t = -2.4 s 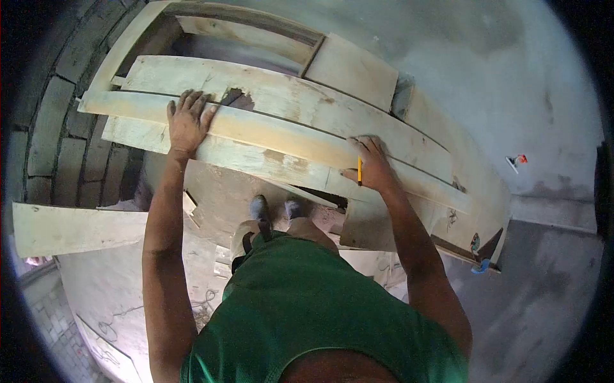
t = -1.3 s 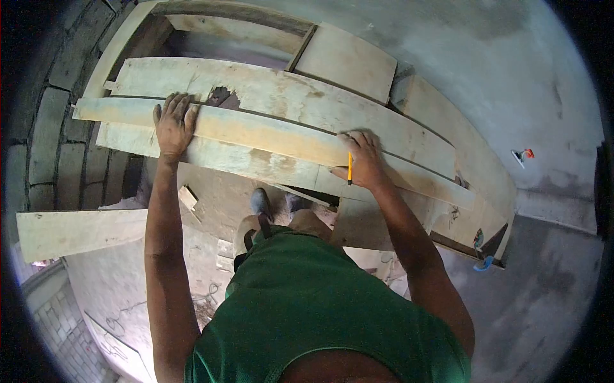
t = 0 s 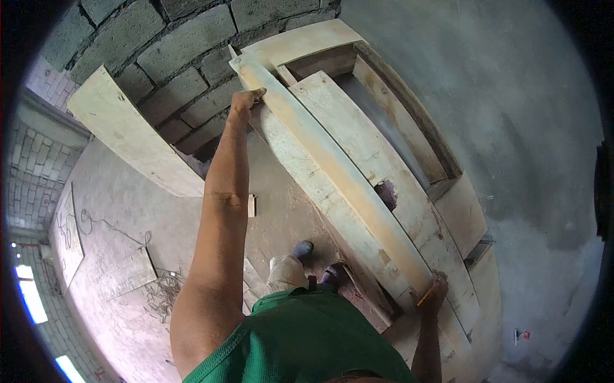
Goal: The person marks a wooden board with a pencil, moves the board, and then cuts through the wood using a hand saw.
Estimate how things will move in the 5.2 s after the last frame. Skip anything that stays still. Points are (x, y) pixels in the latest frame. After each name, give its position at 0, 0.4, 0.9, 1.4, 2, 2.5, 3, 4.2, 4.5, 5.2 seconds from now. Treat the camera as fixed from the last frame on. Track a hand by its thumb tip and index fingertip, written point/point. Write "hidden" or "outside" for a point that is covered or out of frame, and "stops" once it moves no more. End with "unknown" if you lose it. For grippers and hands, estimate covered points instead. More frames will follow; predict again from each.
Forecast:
long narrow wooden board (straightedge): (345, 182) (345, 183) (408, 251) (413, 260) (413, 263) (364, 202) (350, 187) (409, 258) (408, 257) (405, 249)
yellow pencil: (424, 297) (424, 297) (426, 305) (428, 303) (423, 301) (426, 303) (426, 301) (428, 306) (427, 307) (450, 306)
left hand: (266, 87)/(262, 92) (263, 90)/(259, 95) (319, 146)/(309, 125) (339, 180)/(333, 147) (308, 145)/(310, 129) (250, 95)/(254, 101) (259, 90)/(261, 94) (312, 155)/(317, 140) (311, 154)/(319, 143) (308, 140)/(292, 118)
right hand: (410, 289)/(436, 270) (411, 288)/(435, 270) (417, 299)/(443, 278) (422, 296)/(443, 280) (418, 297)/(442, 282) (417, 293)/(440, 277) (414, 291)/(439, 274) (422, 300)/(446, 286) (421, 300)/(444, 285) (454, 286)/(458, 276)

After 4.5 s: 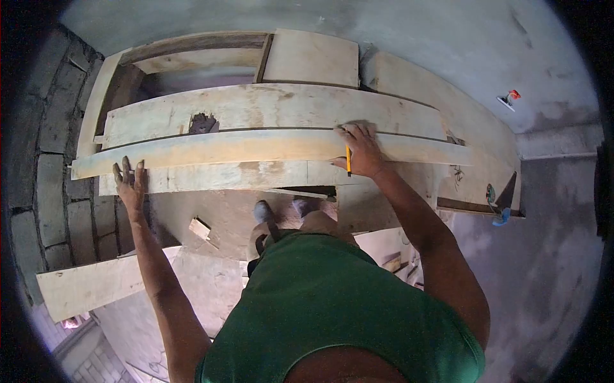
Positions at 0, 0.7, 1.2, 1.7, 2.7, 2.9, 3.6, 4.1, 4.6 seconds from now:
long narrow wooden board (straightedge): (262, 146) (229, 149) (120, 174) (115, 175) (121, 177) (130, 176) (132, 167) (183, 150) (204, 156)
yellow pencil: (348, 160) (363, 138) (133, 166) (99, 186) (106, 180) (94, 182) (154, 172) (145, 177) (275, 168)
left hand: (140, 167)/(136, 156) (120, 168)/(108, 166) (87, 185)/(95, 184) (87, 174)/(93, 170) (92, 169)/(98, 168) (94, 170)/(99, 170) (92, 169)/(100, 173) (142, 159)/(136, 148) (152, 153)/(146, 141)
right hand: (335, 160)/(339, 126) (340, 118)/(336, 105) (128, 169)/(122, 164) (99, 187)/(94, 181) (103, 182)/(102, 177) (94, 184)/(92, 179) (151, 174)/(155, 167) (146, 179)/(147, 175) (275, 165)/(273, 161)

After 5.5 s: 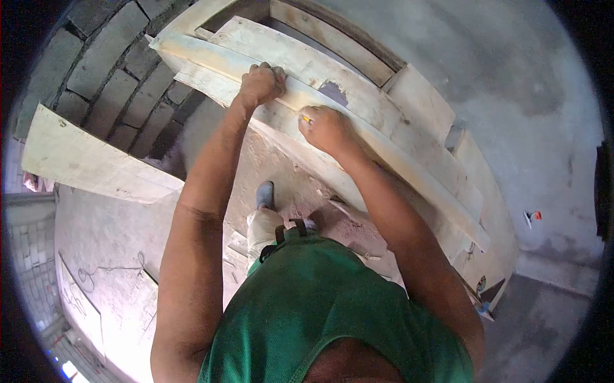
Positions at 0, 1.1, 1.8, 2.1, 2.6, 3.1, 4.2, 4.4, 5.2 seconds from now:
long narrow wooden board (straightedge): (351, 126) (363, 139) (387, 155) (406, 166) (499, 237) (506, 291) (489, 345) (488, 337) (481, 338)
yellow pencil: (305, 118) (426, 195) (440, 173) (455, 181) (520, 262) (494, 321) outside outside (337, 364)
left hand: (283, 77)/(273, 75) (300, 100)/(289, 72) (287, 109)/(315, 74) (322, 123)/(355, 93) (501, 135)/(531, 120) (536, 297)/(536, 321) (504, 360)/(502, 354) (498, 354)/(500, 346) (460, 334)/(458, 331)
right hand: (301, 116)/(306, 113) (424, 195)/(425, 190) (425, 198)/(440, 176) (442, 210)/(456, 189) (496, 276)/(516, 268) (476, 330)/(487, 328) outside outside (339, 371)/(337, 371)

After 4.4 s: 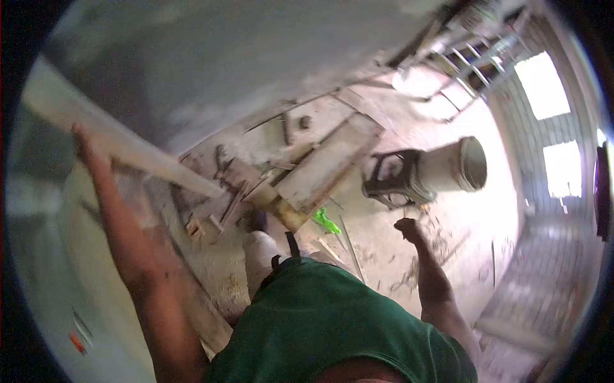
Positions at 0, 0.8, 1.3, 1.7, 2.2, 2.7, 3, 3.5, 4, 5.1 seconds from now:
long narrow wooden board (straightedge): (110, 142) (127, 124) (127, 124) (127, 124) (127, 124) (127, 124) (127, 124) (127, 124) (127, 124) hidden
yellow pencil: (377, 184) (374, 232) (344, 192) (288, 266) outside (193, 358) (192, 360) (192, 360) (192, 360) hidden
hand saw with blue handle: (119, 257) (119, 257) (119, 257) (119, 257) (119, 257) (119, 257) (119, 257) (91, 302) (72, 353) outside
left hand: (79, 110)/(79, 119) (178, 194)/(178, 188) (298, 326)/(285, 325) (314, 348)/(308, 345) (341, 363)/(342, 364) (337, 363)/(342, 362) (310, 372)/(311, 370) (318, 372)/(318, 371) (347, 373)/(347, 369) outside
right hand: (395, 224)/(397, 225) (382, 234)/(382, 232) (346, 202)/(343, 199) (296, 269)/(292, 269) outside/(219, 382) (185, 356)/(180, 349) (150, 347)/(145, 340) (125, 344)/(119, 337) outside outside

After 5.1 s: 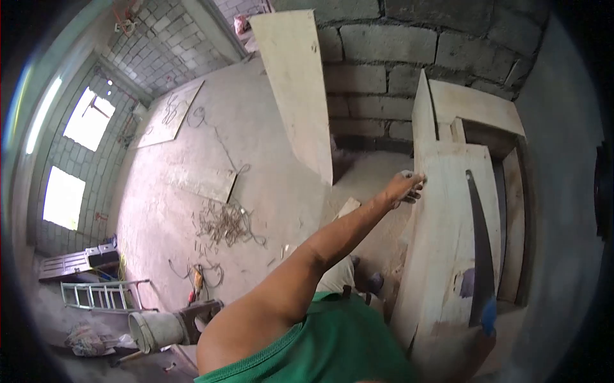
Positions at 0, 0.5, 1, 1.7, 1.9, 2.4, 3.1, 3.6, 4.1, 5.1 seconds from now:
plywood sheet with a hole: (451, 311) (457, 324) (466, 333) (475, 334) (475, 332) (474, 330) (476, 329) (480, 329) (476, 327) (475, 326)
hand saw with blue handle: (483, 263) (477, 281) (489, 284) (504, 268) (508, 236) (489, 217) (488, 224) (492, 214) (487, 194) (491, 193)
left hand: (423, 172)/(423, 180) (437, 152)/(432, 141) (481, 170)/(477, 153) (479, 164)/(477, 161) (477, 165)/(476, 161) (477, 162)/(473, 157) (479, 163)/(472, 162) (478, 164)/(473, 162) (473, 166)/(468, 152) (472, 168)/(472, 156)
right hand: (482, 326)/(492, 324) (492, 331)/(495, 329) (500, 333)/(504, 333) (515, 314)/(521, 312) (522, 282)/(532, 272) (519, 245)/(528, 230) (524, 248)/(529, 232) (525, 234)/(530, 216) (515, 220)/(522, 203) (517, 213)/(524, 198)

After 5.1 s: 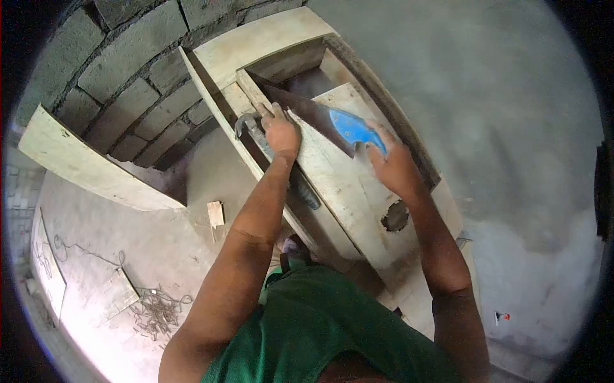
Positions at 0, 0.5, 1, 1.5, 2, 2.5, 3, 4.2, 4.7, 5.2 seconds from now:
plywood sheet with a hole: (405, 259) (410, 258) (406, 257) (408, 255) (381, 281) (384, 283) (226, 243) stops
hand saw with blue handle: (324, 121) (334, 126) (345, 133) (334, 127) (311, 128) (312, 121) (316, 124) (328, 109) hidden hidden
left hand: (284, 115)/(276, 102) (282, 115)/(282, 107) (284, 117)/(282, 111) (283, 117)/(281, 111) (292, 129)/(285, 109) (313, 170)/(304, 151) (288, 178)/(277, 158) (195, 304)/(197, 307) unknown
right hand: (370, 145)/(370, 120) (385, 158)/(381, 127) (403, 161)/(400, 129) (393, 153)/(384, 126) (353, 138)/(345, 113) (362, 132)/(354, 108) (353, 135)/(348, 112) (369, 111)/(364, 92) unknown

